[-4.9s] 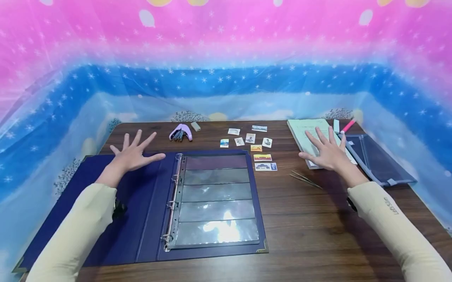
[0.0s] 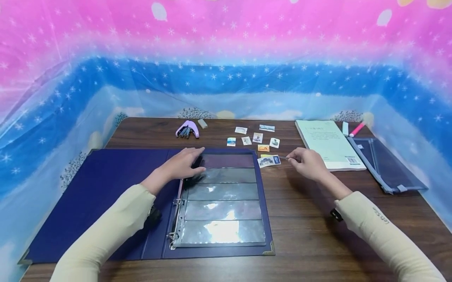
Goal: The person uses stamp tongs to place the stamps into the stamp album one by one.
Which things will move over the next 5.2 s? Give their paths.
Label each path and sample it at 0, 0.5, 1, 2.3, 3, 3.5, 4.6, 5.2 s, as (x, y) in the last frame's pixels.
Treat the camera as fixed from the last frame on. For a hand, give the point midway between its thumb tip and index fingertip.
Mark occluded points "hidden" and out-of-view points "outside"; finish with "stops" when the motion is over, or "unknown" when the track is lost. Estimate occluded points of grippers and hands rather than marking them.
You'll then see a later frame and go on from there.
metal stamp tongs: (286, 158) (279, 148) (260, 143) (235, 142) (230, 148) (225, 152) (228, 154) (271, 146)
wide white and blue stamp: (269, 161) (262, 154) (243, 149) (219, 147) (214, 155) (211, 158) (213, 164) (214, 164)
right hand: (281, 158) (273, 150) (255, 145) (231, 142) (226, 147) (222, 151) (227, 152) (266, 145)

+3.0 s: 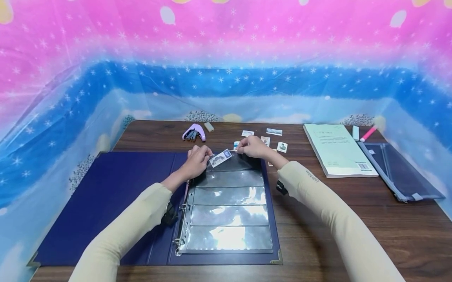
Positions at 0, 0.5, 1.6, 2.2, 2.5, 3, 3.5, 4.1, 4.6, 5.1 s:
metal stamp tongs: (237, 151) (231, 155) (234, 158) (278, 150) (290, 153) (292, 161) (291, 162) (291, 162) (291, 157) (279, 147)
wide white and blue stamp: (220, 158) (217, 161) (219, 168) stops
wide yellow and red stamp: (278, 163) (278, 163) (278, 163) (278, 163) (278, 163) (278, 163) (278, 163) (278, 162) (278, 159) (265, 150)
left hand: (207, 155) (209, 155) (212, 159) stops
right hand: (232, 150) (228, 154) (234, 155) (273, 149) (285, 153) (286, 160) (285, 161) (285, 161) (284, 158) (272, 148)

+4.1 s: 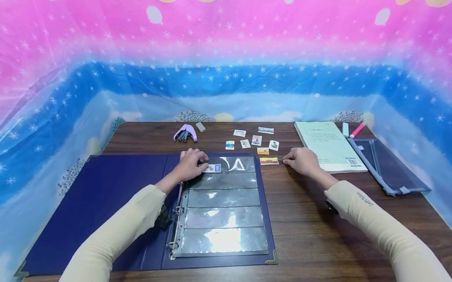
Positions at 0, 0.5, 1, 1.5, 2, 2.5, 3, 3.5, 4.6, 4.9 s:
metal stamp tongs: (282, 160) (282, 156) (270, 146) (249, 147) (245, 154) (247, 156) (248, 159) (248, 159) (276, 150) (275, 151)
wide yellow and red stamp: (269, 161) (269, 158) (256, 149) (235, 149) (233, 160) (234, 163) (236, 165) stops
right hand: (276, 159) (276, 156) (263, 147) (244, 147) (241, 153) (243, 155) (244, 156) (244, 157) (270, 150) (270, 151)

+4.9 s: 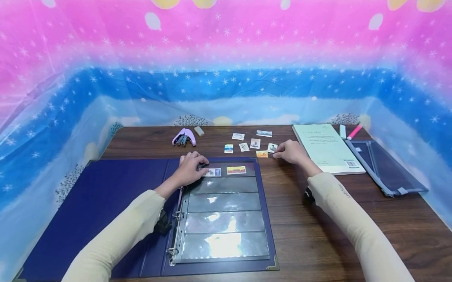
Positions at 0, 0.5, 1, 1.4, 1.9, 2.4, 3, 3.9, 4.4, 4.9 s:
metal stamp tongs: (273, 154) (272, 152) (272, 147) (255, 149) (234, 161) (228, 165) (224, 170) (218, 175) (215, 178) (215, 180)
small orange stamp: (262, 154) (262, 154) (262, 151) (244, 152) (223, 163) (217, 168) (213, 172) (209, 178) (206, 183) (206, 185)
left hand: (206, 166) (206, 166) (206, 168) (208, 182) (208, 183) (207, 184) (202, 176) stops
right hand: (268, 154) (266, 152) (267, 149) (251, 152) (231, 162) (225, 166) (220, 170) (215, 175) (213, 178) (214, 179)

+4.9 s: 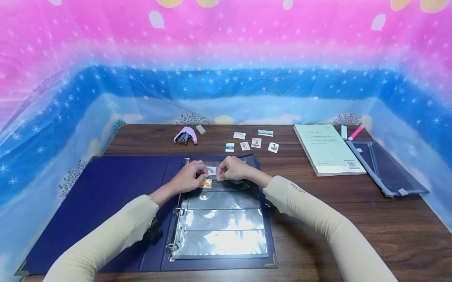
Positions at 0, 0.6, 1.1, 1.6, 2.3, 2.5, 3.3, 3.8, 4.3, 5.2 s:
metal stamp tongs: (216, 178) (217, 172) (241, 150) (276, 144) (282, 148) (281, 148) (279, 150) (280, 148) (270, 143) (232, 168)
white portrait stamp: (273, 147) (273, 147) (273, 147) (273, 147) (273, 147) (273, 147) (271, 148) (270, 148) (260, 145) (221, 173)
right hand: (214, 177) (215, 171) (239, 150) (270, 144) (277, 148) (277, 148) (274, 149) (275, 148) (266, 145) (229, 168)

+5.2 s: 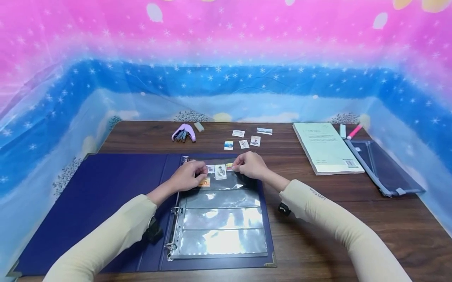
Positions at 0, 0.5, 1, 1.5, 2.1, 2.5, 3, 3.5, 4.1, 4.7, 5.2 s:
metal stamp tongs: (231, 167) (230, 171) (229, 174) (231, 175) (232, 174) (233, 171) (240, 162) (240, 150) (237, 144) (236, 144) (240, 143)
white portrait stamp: (220, 172) (220, 176) (218, 179) stops
right hand: (228, 167) (227, 170) (227, 172) (229, 172) (229, 171) (231, 169) (236, 160) (236, 150) (234, 144) (232, 144) (237, 146)

